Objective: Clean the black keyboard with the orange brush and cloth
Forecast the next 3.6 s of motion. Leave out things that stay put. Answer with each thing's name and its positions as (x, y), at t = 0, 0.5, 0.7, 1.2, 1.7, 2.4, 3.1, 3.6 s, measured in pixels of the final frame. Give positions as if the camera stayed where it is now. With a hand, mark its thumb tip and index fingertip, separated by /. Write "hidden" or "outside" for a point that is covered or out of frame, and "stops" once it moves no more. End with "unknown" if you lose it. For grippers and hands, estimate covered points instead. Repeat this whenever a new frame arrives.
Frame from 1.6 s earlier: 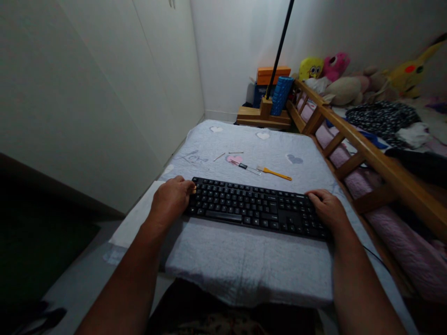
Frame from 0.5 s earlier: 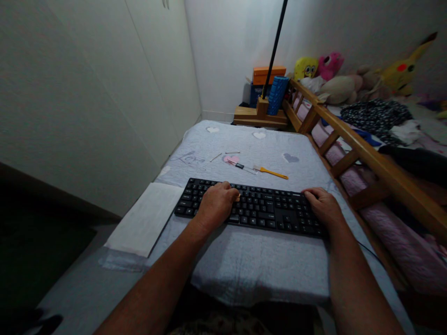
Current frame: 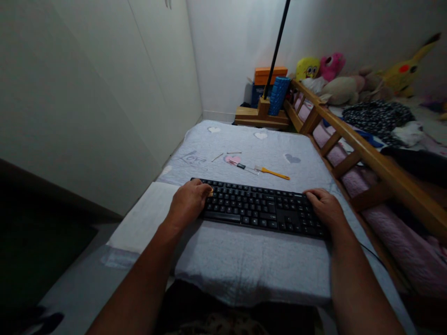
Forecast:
small orange cloth: (210, 193) (198, 191) (194, 189) (221, 197) (201, 193) (209, 195) (216, 196) (216, 198)
left hand: (209, 192)/(211, 193) (194, 191)/(197, 192) (190, 189)/(193, 190) (218, 196)/(222, 198) (197, 192)/(201, 193) unknown

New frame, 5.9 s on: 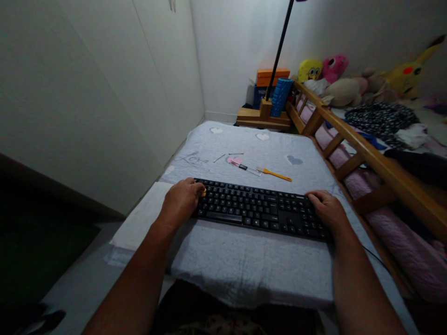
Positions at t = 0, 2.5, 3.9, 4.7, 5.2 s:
small orange cloth: (203, 193) (215, 195) (204, 194) (232, 194) (209, 189)
left hand: (201, 192)/(203, 194) (213, 194)/(216, 197) (202, 193)/(203, 196) (230, 193)/(230, 197) (208, 189)/(209, 191)

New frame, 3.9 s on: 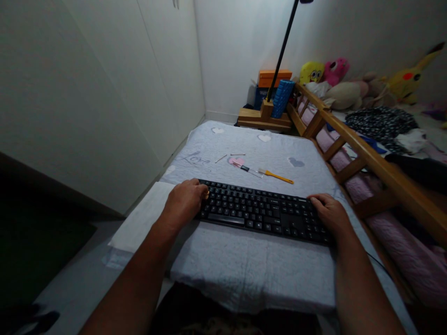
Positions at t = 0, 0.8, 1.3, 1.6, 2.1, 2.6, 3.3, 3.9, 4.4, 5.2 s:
small orange cloth: (206, 195) (234, 196) (211, 190) (206, 189) (196, 184) (250, 197) (231, 193) (212, 188) (199, 187) (204, 186)
left hand: (204, 194)/(205, 198) (232, 195)/(232, 199) (210, 190)/(211, 193) (204, 188)/(205, 190) (194, 185)/(197, 185) (248, 196)/(249, 197) (231, 192)/(230, 194) (212, 189)/(212, 190) (199, 187)/(198, 188) (201, 185)/(201, 187)

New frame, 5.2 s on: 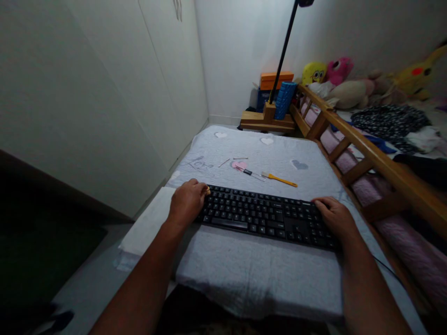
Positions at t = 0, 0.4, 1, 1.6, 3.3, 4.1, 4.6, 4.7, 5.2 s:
small orange cloth: (207, 191) (200, 191) (256, 193) (246, 193) (208, 186) (199, 185) (202, 186) (199, 185) (248, 191)
left hand: (205, 190)/(204, 191) (198, 190)/(198, 193) (255, 193)/(253, 195) (245, 192)/(244, 195) (208, 185)/(207, 189) (196, 185)/(197, 189) (200, 184)/(200, 188) (196, 184)/(197, 187) (246, 189)/(245, 192)

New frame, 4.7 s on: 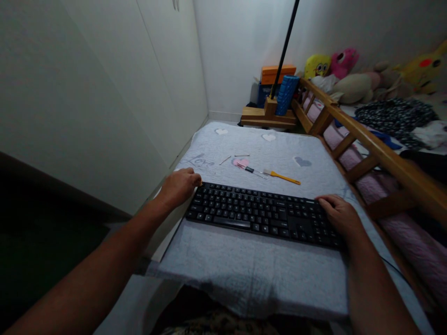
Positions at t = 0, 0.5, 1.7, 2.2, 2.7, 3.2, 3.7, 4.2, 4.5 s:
small orange cloth: (200, 183) (251, 190) (232, 190) (224, 188) (211, 184) (204, 185) (197, 183) (201, 187) (199, 192)
left hand: (197, 183)/(198, 186) (249, 187)/(248, 191) (230, 189)/(230, 191) (222, 187)/(221, 190) (209, 185)/(209, 186) (203, 184)/(204, 186) (197, 182)/(196, 184) (202, 187)/(200, 190) (200, 193)/(198, 195)

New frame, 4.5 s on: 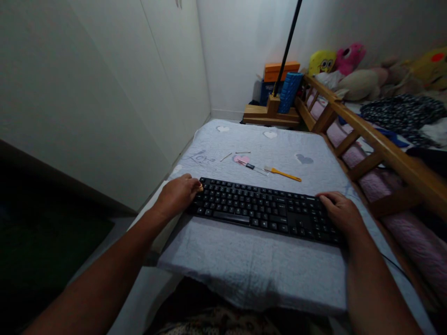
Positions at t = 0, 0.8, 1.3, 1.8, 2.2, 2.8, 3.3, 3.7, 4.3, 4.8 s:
small orange cloth: (200, 187) (198, 206) (196, 207) (206, 212) (224, 215) (250, 226) (211, 202) (227, 205) (241, 207) (258, 214)
left hand: (201, 188)/(198, 190) (198, 207)/(198, 209) (195, 209)/(196, 210) (206, 212)/(207, 214) (223, 215)/(224, 218) (248, 224)/(246, 229) (209, 203)/(210, 205) (225, 205)/(225, 209) (241, 208)/(239, 211) (257, 215)/(257, 217)

